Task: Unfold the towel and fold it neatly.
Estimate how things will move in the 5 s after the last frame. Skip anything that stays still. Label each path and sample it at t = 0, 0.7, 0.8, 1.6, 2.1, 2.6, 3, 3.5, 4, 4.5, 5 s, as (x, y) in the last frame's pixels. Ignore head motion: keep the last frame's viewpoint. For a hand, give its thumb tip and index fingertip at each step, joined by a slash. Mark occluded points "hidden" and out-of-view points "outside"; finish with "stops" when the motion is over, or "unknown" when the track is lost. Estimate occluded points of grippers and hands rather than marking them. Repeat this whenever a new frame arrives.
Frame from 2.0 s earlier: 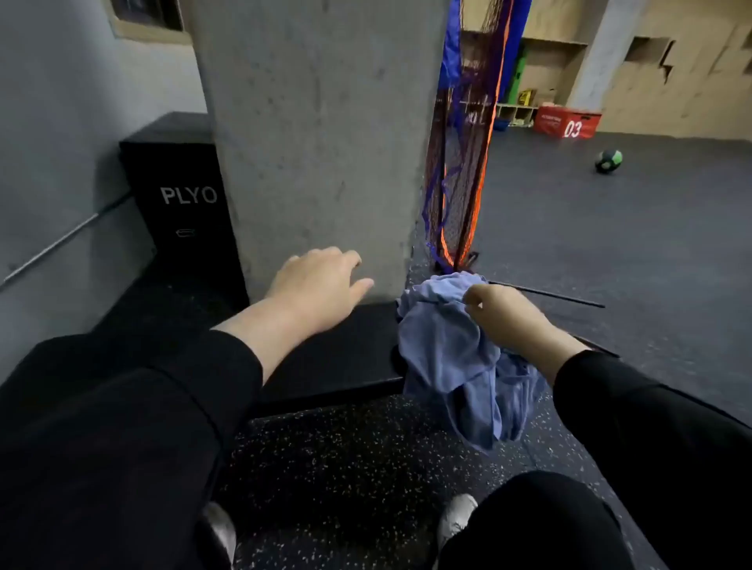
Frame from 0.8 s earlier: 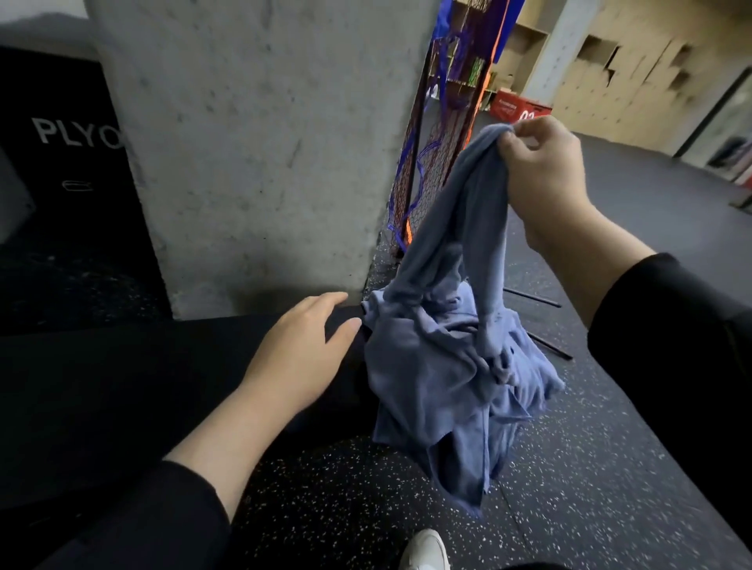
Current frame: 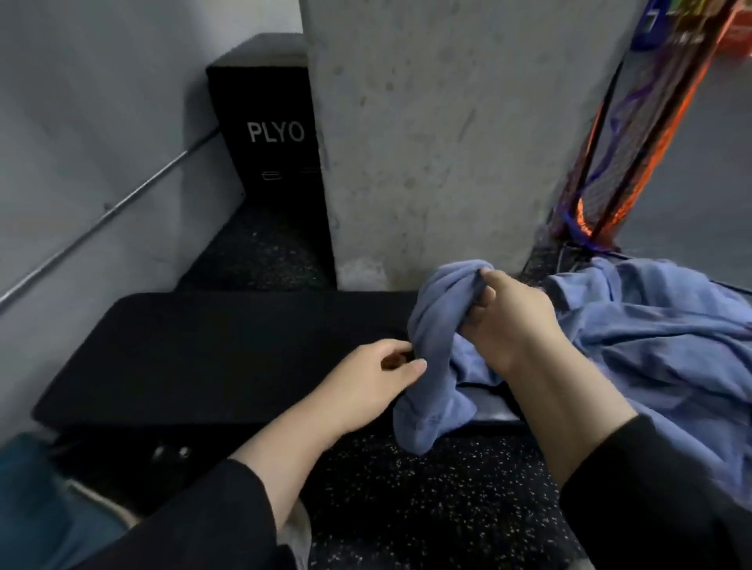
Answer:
blue microfiber towel: (437, 347) (416, 339) (420, 343) (466, 363) (471, 392) (442, 385) (423, 371) (396, 265) (404, 317) (399, 226) (389, 107)
left hand: (424, 362)/(421, 347) (394, 290)/(404, 291) (399, 289)/(411, 291) (457, 308)/(462, 324) (497, 316)/(487, 345) (467, 291)/(455, 325) (401, 365)/(370, 373) (225, 195)/(246, 195) (264, 246)/(256, 270) (275, 118)/(298, 126) (212, 17)/(243, 6)
right hand: (475, 271)/(465, 274) (446, 333)/(448, 319) (447, 336)/(447, 333) (512, 306)/(499, 311) (485, 348)/(498, 355) (471, 321)/(470, 318) (479, 281)/(482, 307) (575, 141)/(576, 187) (544, 226)/(544, 265) (501, 79)/(496, 115) outside/(579, 47)

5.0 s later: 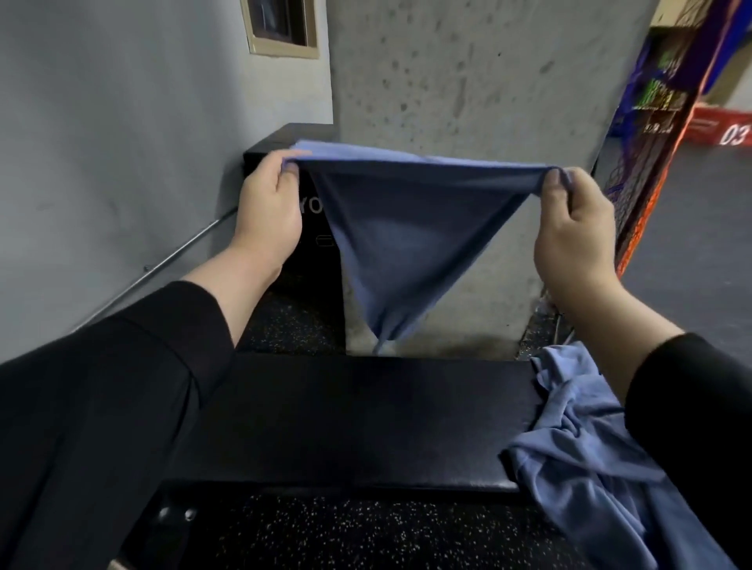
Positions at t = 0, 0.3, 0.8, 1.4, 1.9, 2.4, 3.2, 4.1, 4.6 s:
blue microfiber towel: (409, 229) (410, 319) (396, 432) (398, 428) (403, 443) (399, 441) (403, 452) (403, 442) (402, 449)
left hand: (287, 168)/(309, 162) (265, 258)/(287, 250) (297, 417)/(313, 430) (341, 404)/(330, 423) (358, 412)/(345, 430) (335, 393)/(339, 411) (352, 398)/(343, 412) (352, 385)/(344, 400) (341, 403)/(330, 425)
right hand: (555, 172)/(542, 203) (560, 284)/(548, 303) (487, 412)/(490, 439) (455, 392)/(464, 414) (448, 422)/(462, 441) (464, 395)/(465, 421) (446, 421)/(449, 428) (454, 384)/(460, 404) (468, 410)/(479, 430)

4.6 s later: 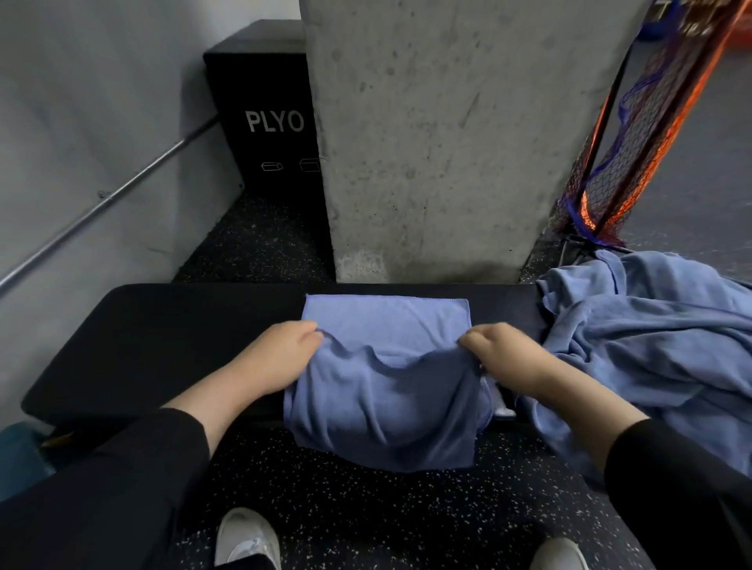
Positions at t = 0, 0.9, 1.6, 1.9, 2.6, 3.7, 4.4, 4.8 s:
blue microfiber towel: (388, 378) (389, 377) (389, 369) (388, 370) (371, 355) (379, 321) (381, 354) (380, 353)
left hand: (318, 332)/(306, 355) (304, 295)/(302, 306) (322, 301)/(327, 297) (311, 297)/(316, 300) (234, 240)/(234, 264) (259, 188)/(267, 208) (347, 353)/(344, 320) (344, 411)/(334, 392)
right hand: (464, 335)/(475, 357) (467, 289)/(473, 305) (460, 308)/(466, 305) (460, 301)/(466, 302) (500, 252)/(508, 270) (478, 189)/(491, 204) (408, 358)/(419, 320) (416, 401)/(429, 396)

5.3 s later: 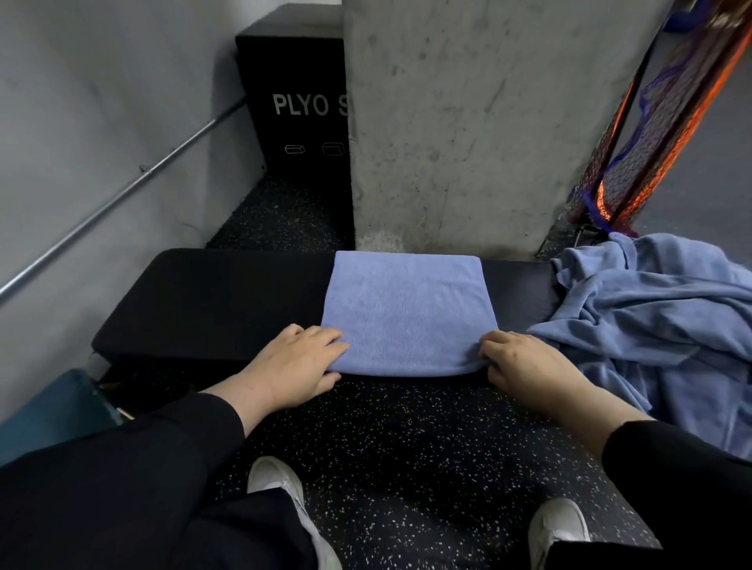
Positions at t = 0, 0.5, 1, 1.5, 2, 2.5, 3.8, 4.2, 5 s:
blue microfiber towel: (409, 315) (410, 312) (407, 337) (399, 330) (398, 327) (396, 317) (406, 304) (414, 295) (413, 332)
left hand: (339, 375)/(345, 348) (326, 349)/(324, 358) (309, 343)/(298, 352) (310, 288)/(309, 302) (325, 280)/(322, 259) (347, 314)/(352, 302) (359, 355)/(364, 333) (371, 344)/(376, 338) (372, 294)/(368, 306)
right hand: (493, 369)/(492, 365) (497, 369)/(493, 364) (510, 340)/(501, 348) (484, 286)/(474, 291) (459, 282)/(468, 267) (431, 327)/(426, 321) (425, 376)/(419, 361) (442, 339)/(443, 343) (463, 297)/(454, 304)

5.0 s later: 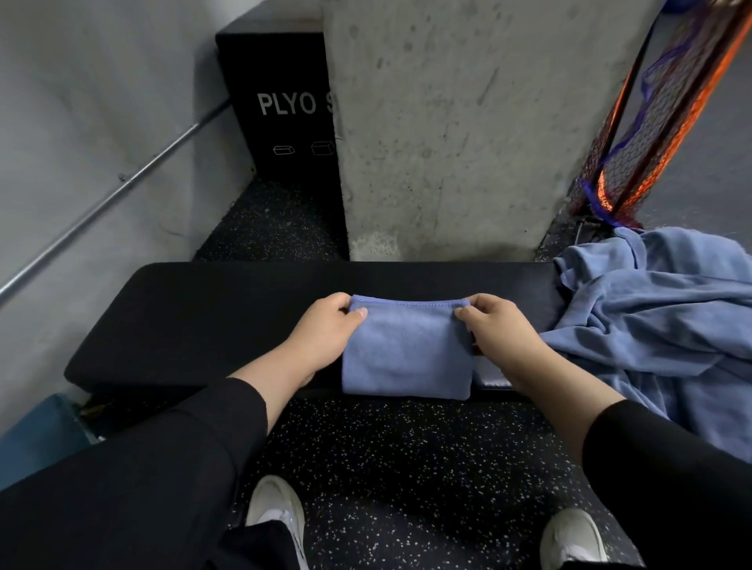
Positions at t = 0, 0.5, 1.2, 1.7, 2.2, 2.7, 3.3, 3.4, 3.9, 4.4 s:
blue microfiber towel: (408, 348) (410, 345) (404, 346) (412, 341) (411, 338) (409, 339) (402, 324) (396, 320) (361, 310) (269, 323)
left hand: (362, 307)/(358, 320) (382, 308)/(390, 288) (368, 348)/(371, 325) (380, 366)/(369, 361) (375, 320)/(365, 319) (391, 355)/(388, 312) (361, 296)/(363, 340) (381, 315)/(382, 351) (366, 282)/(365, 292) (279, 288)/(283, 297)
right hand: (460, 308)/(451, 316) (447, 301)/(452, 290) (434, 366)/(432, 341) (453, 364)/(453, 356) (451, 326)/(455, 316) (434, 356)/(430, 319) (435, 352)/(430, 323) (432, 349)/(434, 331) (375, 311)/(391, 298) (283, 320)/(293, 298)

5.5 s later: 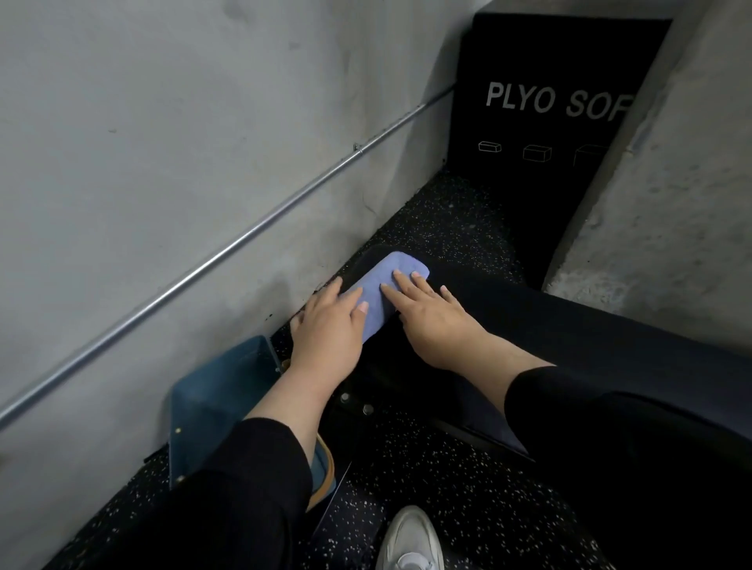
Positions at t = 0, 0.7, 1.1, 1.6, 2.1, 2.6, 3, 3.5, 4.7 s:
left hand: (357, 300)/(353, 278) (358, 283)/(342, 265) (687, 265)/(655, 245) outside outside outside outside outside/(748, 367) outside
right hand: (411, 315)/(385, 281) (444, 293)/(425, 255) outside outside outside outside outside outside outside

